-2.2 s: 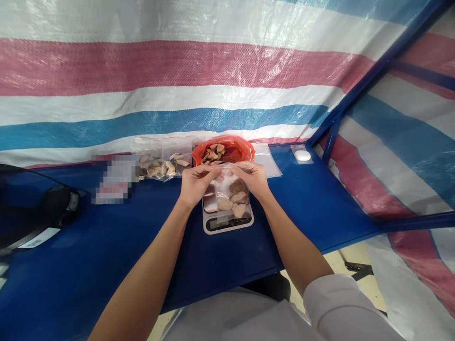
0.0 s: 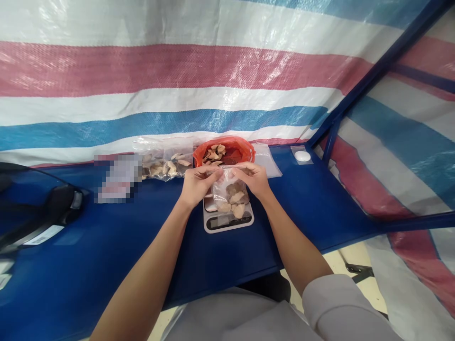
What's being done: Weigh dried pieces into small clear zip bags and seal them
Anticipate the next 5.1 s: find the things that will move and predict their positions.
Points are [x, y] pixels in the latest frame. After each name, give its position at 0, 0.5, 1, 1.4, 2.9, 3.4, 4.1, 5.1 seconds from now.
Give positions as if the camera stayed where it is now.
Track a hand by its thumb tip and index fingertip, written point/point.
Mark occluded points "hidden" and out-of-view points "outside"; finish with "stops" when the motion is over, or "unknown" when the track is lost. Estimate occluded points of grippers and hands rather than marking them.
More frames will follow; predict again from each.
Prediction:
clear zip bag filled with dried pieces: [230, 196] [227, 195] [228, 196] [226, 190] [150, 159] stops
left hand: [225, 172]/[223, 171] [222, 169]/[220, 170] [226, 170]/[223, 170] [216, 164]/[218, 170] [150, 161]/[153, 152] [152, 159]/[156, 152] [187, 183]/[190, 172] [195, 197]/[193, 181]
right hand: [232, 169]/[232, 171] [235, 167]/[233, 171] [234, 167]/[232, 171] [237, 164]/[234, 164] [160, 152]/[157, 144] [165, 173]/[162, 161] [244, 179]/[238, 173] [254, 186]/[251, 175]

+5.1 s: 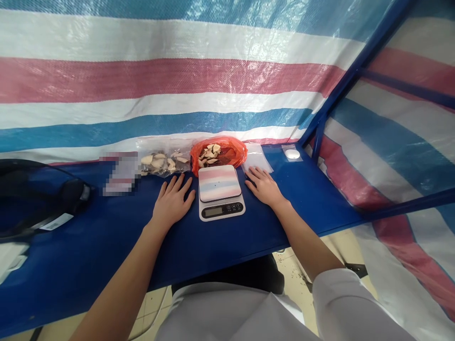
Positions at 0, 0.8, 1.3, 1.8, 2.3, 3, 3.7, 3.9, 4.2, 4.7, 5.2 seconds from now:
clear zip bag: [257, 159] [257, 159] [255, 161] [256, 164] [257, 166] [225, 176] [216, 178] [213, 178] [209, 171] [197, 175] [201, 179]
left hand: [192, 192]/[190, 178] [193, 190]/[193, 178] [193, 190]/[192, 178] [192, 187]/[192, 178] [197, 174]/[201, 172] [220, 169]/[224, 156] [206, 160]/[206, 156] [206, 161]/[207, 158] [201, 161]/[205, 156] [197, 161]/[197, 166] [201, 152]/[201, 167]
right hand: [247, 181]/[244, 172] [249, 171]/[247, 163] [250, 170]/[248, 170] [256, 166]/[253, 166] [259, 162]/[256, 164] [237, 162]/[235, 164] [217, 154]/[212, 151] [206, 155]/[206, 152] [212, 145]/[211, 146] [206, 155]/[203, 153] [206, 158]/[203, 159]

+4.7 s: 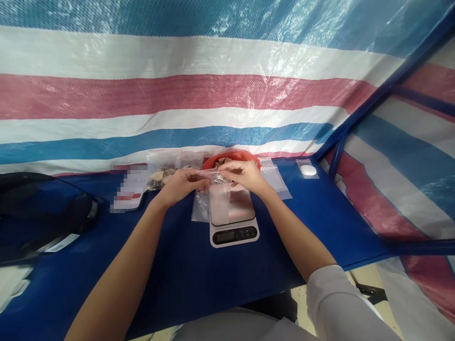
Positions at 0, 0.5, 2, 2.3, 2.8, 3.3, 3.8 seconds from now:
clear zip bag: [212, 197] [216, 201] [224, 192] stops
left hand: [212, 181]/[210, 184] [217, 172]/[215, 185] [236, 195]/[221, 162] [231, 190]/[220, 164] [232, 190]/[221, 165] [231, 193]/[222, 167] [231, 195]/[223, 168]
right hand: [221, 174]/[218, 170] [220, 177]/[217, 177] [227, 177]/[227, 178] [225, 177]/[226, 178] [227, 170]/[224, 170] [223, 187]/[229, 193] [225, 182]/[223, 186]

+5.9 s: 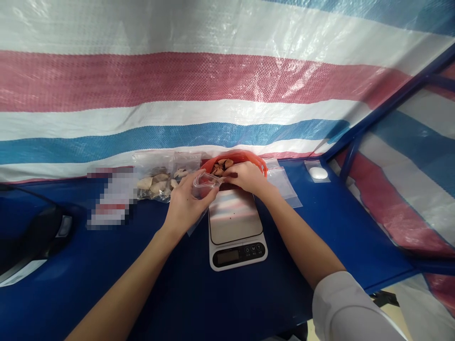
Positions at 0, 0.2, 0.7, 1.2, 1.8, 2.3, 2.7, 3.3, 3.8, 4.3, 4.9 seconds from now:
tan dried piece: [223, 180] [223, 175] [217, 181] [211, 188] hidden hidden hidden hidden hidden hidden hidden
left hand: [216, 188]/[207, 171] [218, 189]/[210, 172] [225, 196]/[220, 177] [223, 196]/[220, 180] [219, 190]/[214, 180] [216, 189]/[209, 177] [213, 188]/[204, 170] unknown

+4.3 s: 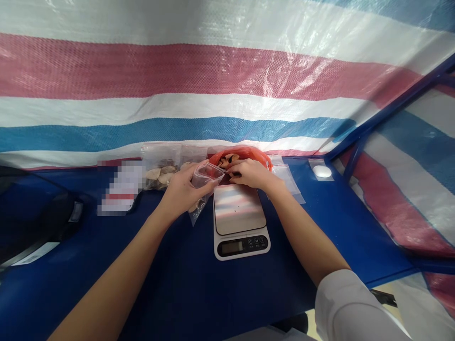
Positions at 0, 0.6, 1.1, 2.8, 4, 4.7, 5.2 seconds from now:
clear zip bag: [203, 189] [205, 190] [208, 200] [210, 194] [206, 189] stops
right hand: [232, 178]/[229, 181] [231, 174]/[229, 172] [225, 186]/[220, 181] unknown

